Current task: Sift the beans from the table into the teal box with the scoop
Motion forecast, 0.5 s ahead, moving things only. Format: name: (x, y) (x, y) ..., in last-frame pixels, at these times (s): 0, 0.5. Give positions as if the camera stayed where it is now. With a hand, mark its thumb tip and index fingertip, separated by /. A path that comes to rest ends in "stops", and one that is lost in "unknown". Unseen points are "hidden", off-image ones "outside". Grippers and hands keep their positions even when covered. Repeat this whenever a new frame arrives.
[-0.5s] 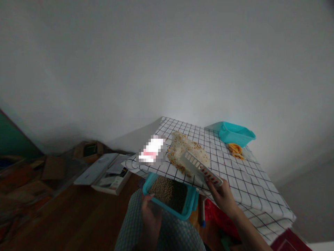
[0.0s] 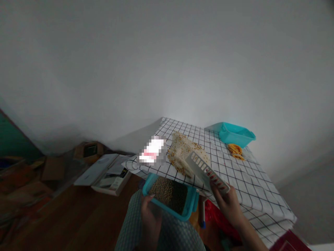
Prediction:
grey slotted plastic scoop: (207, 173) (201, 187)
right hand: (211, 183)/(212, 194) (206, 199)/(198, 196)

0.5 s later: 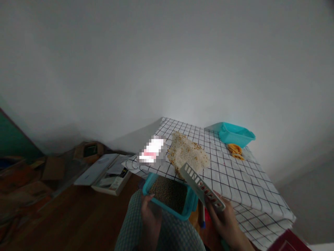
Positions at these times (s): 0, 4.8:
right hand: (206, 198)/(198, 196) (204, 184)/(198, 179)

